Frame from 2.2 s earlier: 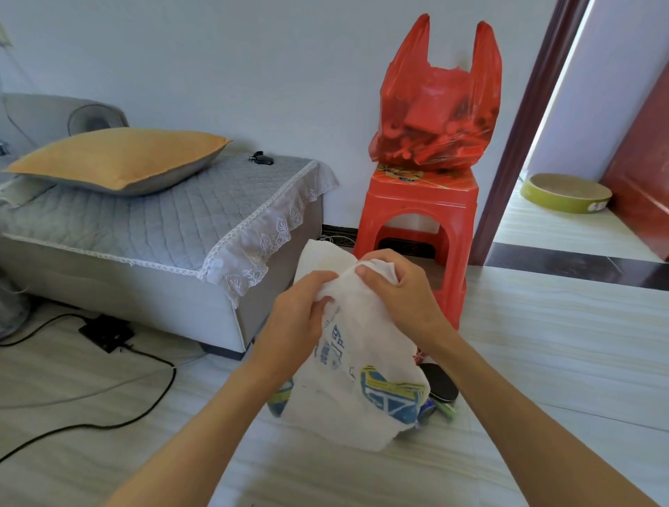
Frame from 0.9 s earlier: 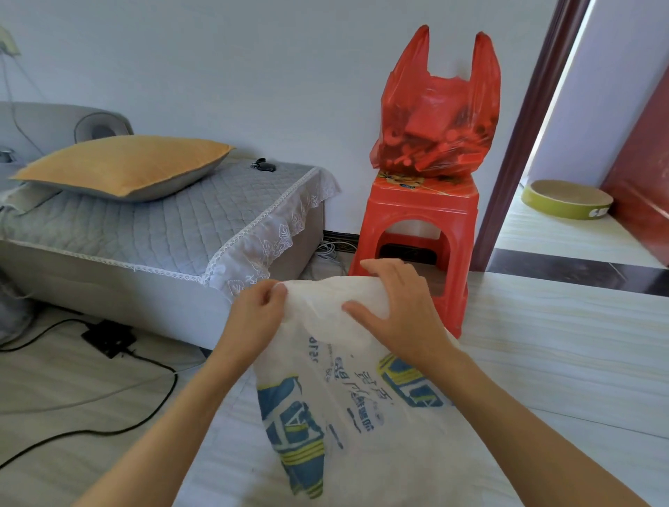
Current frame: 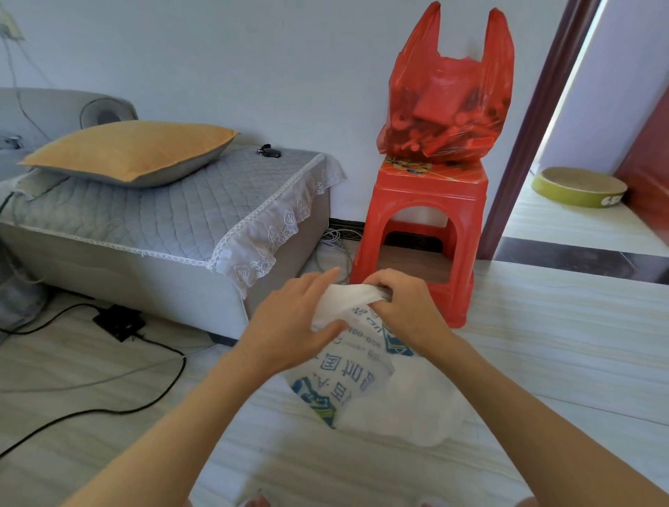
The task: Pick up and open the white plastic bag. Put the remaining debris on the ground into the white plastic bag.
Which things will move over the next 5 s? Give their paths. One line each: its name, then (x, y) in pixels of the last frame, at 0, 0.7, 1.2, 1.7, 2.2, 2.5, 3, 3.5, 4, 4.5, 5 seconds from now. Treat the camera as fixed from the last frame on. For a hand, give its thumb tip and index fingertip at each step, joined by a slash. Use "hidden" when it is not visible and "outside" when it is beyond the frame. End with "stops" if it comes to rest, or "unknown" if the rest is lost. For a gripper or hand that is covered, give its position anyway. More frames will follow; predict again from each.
white printed plastic bag: (366, 371) (358, 369) (325, 379) (314, 383) (307, 369) (300, 378) (300, 373) (311, 371) (310, 370) (304, 358) (299, 357)
left hand: (347, 316)/(338, 265) (289, 302)/(311, 262) (270, 298)/(276, 297) (279, 342)/(291, 334) (301, 401)/(304, 353) (302, 400)/(299, 356) (272, 400)/(277, 369) (302, 399)/(308, 353) (297, 378)/(308, 356) (302, 412)/(314, 393) (337, 395)/(336, 377)
right hand: (375, 296)/(361, 286) (415, 283)/(409, 283) (381, 308)/(379, 305) (340, 326)/(348, 326) (352, 318)/(348, 316) (329, 315)/(327, 300) (340, 371)/(331, 353) (335, 378)/(318, 345) (331, 356)/(327, 344) (392, 397)/(396, 382) (406, 405)/(417, 392)

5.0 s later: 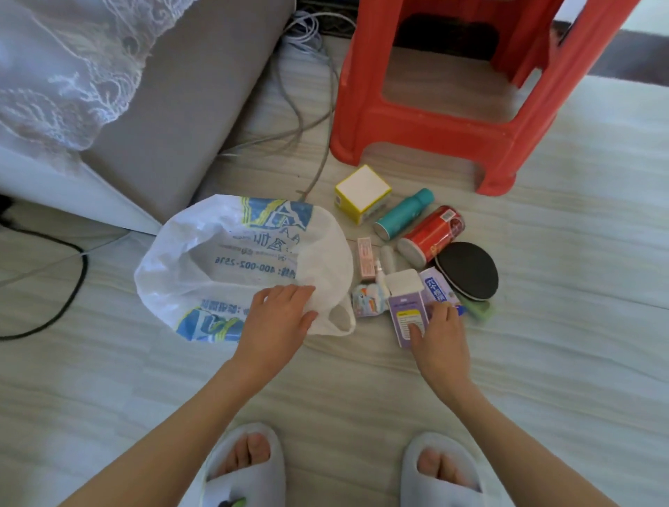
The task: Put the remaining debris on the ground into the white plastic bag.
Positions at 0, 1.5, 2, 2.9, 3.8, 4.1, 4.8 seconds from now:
white printed plastic bag: (246, 268) (250, 275) (250, 275) (257, 287) (254, 282) (269, 278) (279, 278)
purple carton: (409, 314) (276, 287) stops
lavender and blue drink can: (440, 290) (437, 294) (436, 293) (269, 257) (271, 280) stops
left hand: (309, 324)/(307, 298) (374, 308)/(377, 302) (380, 309)/(375, 319) (242, 300)/(229, 271) (155, 268)/(160, 264) (184, 199)/(192, 194) (196, 278)/(194, 254)
right hand: (415, 326)/(432, 306) (445, 299)/(461, 282) (424, 315)/(447, 297) (266, 276)/(292, 270) (320, 248)/(325, 255) (332, 298)/(336, 314) (347, 217)/(356, 225)

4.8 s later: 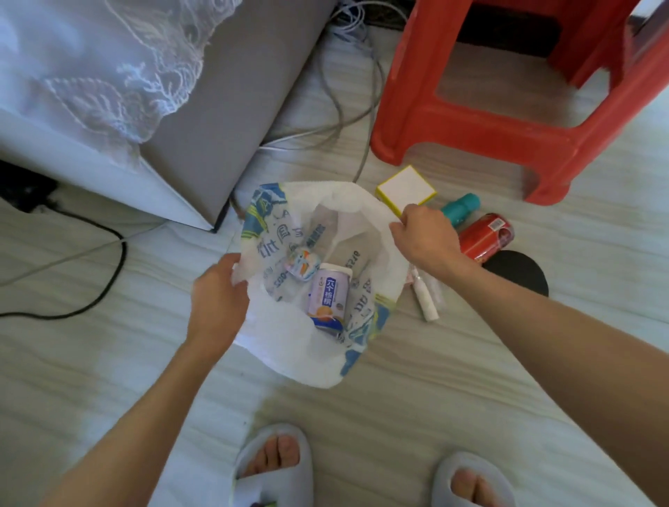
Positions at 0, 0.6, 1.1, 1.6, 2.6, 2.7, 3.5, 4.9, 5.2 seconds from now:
white printed plastic bag: (319, 280) (303, 258) stops
small white tube: (424, 297) (424, 297) (424, 297) (431, 320) (270, 227) (278, 237) (290, 279) stops
clear plastic tube: (434, 290) (434, 290) (434, 290) (437, 310) (287, 268) (292, 275) hidden hidden hidden
black round disc: (517, 275) (517, 275) (517, 275) (515, 276) (347, 198) (342, 224) (337, 272) stops
small green pack: (513, 320) (513, 320) (513, 320) (513, 320) (513, 320) (513, 319) (509, 315) (384, 252) (333, 249)
left hand: (238, 276)/(236, 251) (287, 264)/(290, 221) (452, 341)/(480, 305) (411, 314)/(422, 306) (288, 221)/(272, 221) (297, 232)/(282, 234) (445, 363)/(461, 324) (345, 279)/(304, 241) (322, 285)/(293, 262)
right hand: (394, 221)/(402, 230) (436, 283)/(437, 295) (551, 337)/(558, 317) (512, 306)/(514, 292) (371, 162)/(372, 183) (352, 191)/(353, 201) (535, 327)/(536, 302) (389, 258)/(390, 220) (331, 246)/(336, 226)

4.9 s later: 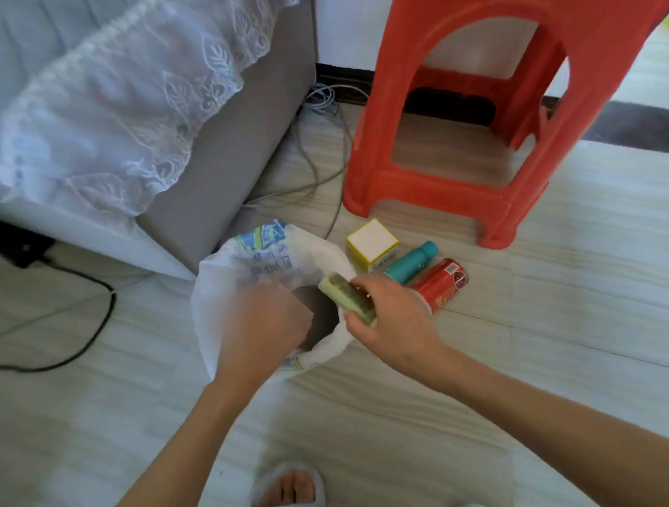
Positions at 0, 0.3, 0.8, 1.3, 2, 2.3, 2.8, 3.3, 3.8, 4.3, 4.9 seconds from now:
white printed plastic bag: (272, 293) (272, 293) (272, 293) (272, 293) (272, 293) (272, 293) (272, 293) (272, 293) (272, 293) (272, 293) (289, 310)
small green pack: (348, 297) (307, 295) (324, 302) (342, 310) (342, 310) (342, 310) hidden hidden hidden hidden hidden
teal bottle: (411, 263) (411, 263) (411, 263) (415, 257) (402, 270) (288, 298) (295, 288) (298, 291) (312, 285) stops
red canister: (438, 285) (438, 285) (438, 285) (436, 283) (448, 278) (362, 283) (327, 295) (338, 285) stops
yellow and white box: (372, 245) (372, 245) (372, 245) (372, 245) (372, 245) (372, 245) (372, 245) (372, 245) (368, 238) (327, 244) (266, 304)
left hand: (309, 323)/(275, 290) (292, 329)/(268, 309) (369, 304)/(372, 284) (394, 272)/(402, 250) (391, 287)/(390, 265) (282, 319)/(274, 298) (300, 315)/(288, 290) (299, 321)/(301, 302) (353, 314)/(354, 301) (307, 318)/(309, 296) (252, 327)/(229, 327)
right hand: (342, 304)/(344, 271) (299, 294)/(305, 275) (436, 306)/(448, 294) (423, 280)/(426, 297) (443, 278)/(439, 280) (358, 280)/(361, 290) (325, 296)/(349, 287) (357, 273)/(361, 266) (364, 257)/(385, 231) (330, 259)/(342, 234) (360, 257)/(370, 257)

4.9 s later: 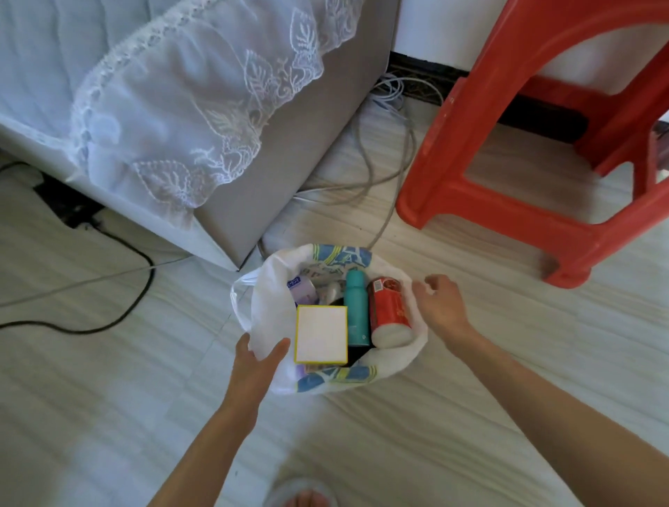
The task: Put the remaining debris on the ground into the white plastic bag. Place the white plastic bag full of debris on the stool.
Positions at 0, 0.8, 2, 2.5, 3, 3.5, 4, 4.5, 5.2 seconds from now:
white printed plastic bag: (329, 322) (347, 331) hidden hidden hidden hidden hidden hidden hidden
left hand: (292, 337)/(265, 328) (224, 263)/(227, 266) unknown
right hand: (417, 278)/(425, 278) (463, 225)/(475, 241) unknown

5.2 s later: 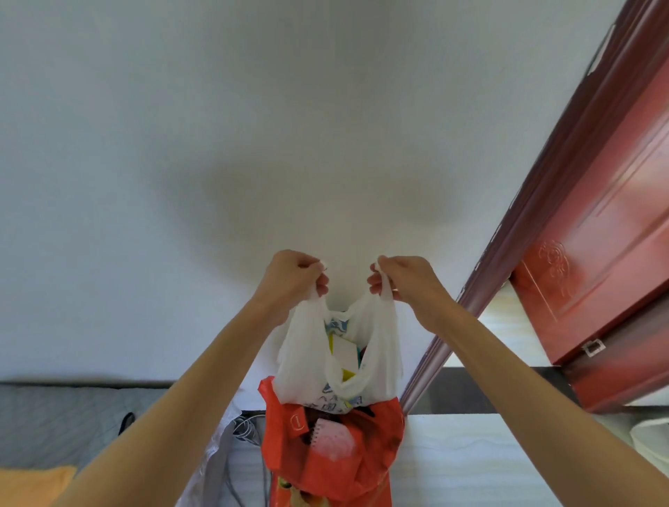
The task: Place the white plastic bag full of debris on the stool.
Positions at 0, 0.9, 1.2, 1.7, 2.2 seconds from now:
white printed plastic bag: (337, 358) (339, 397) (345, 404) (342, 409) (336, 425)
left hand: (318, 265)/(327, 268) (323, 304)/(332, 307) (318, 357)/(323, 354) (332, 486)/(334, 492) outside
right hand: (379, 260)/(368, 272) (380, 312)/(368, 323) (373, 347)/(362, 360) outside/(361, 492) outside

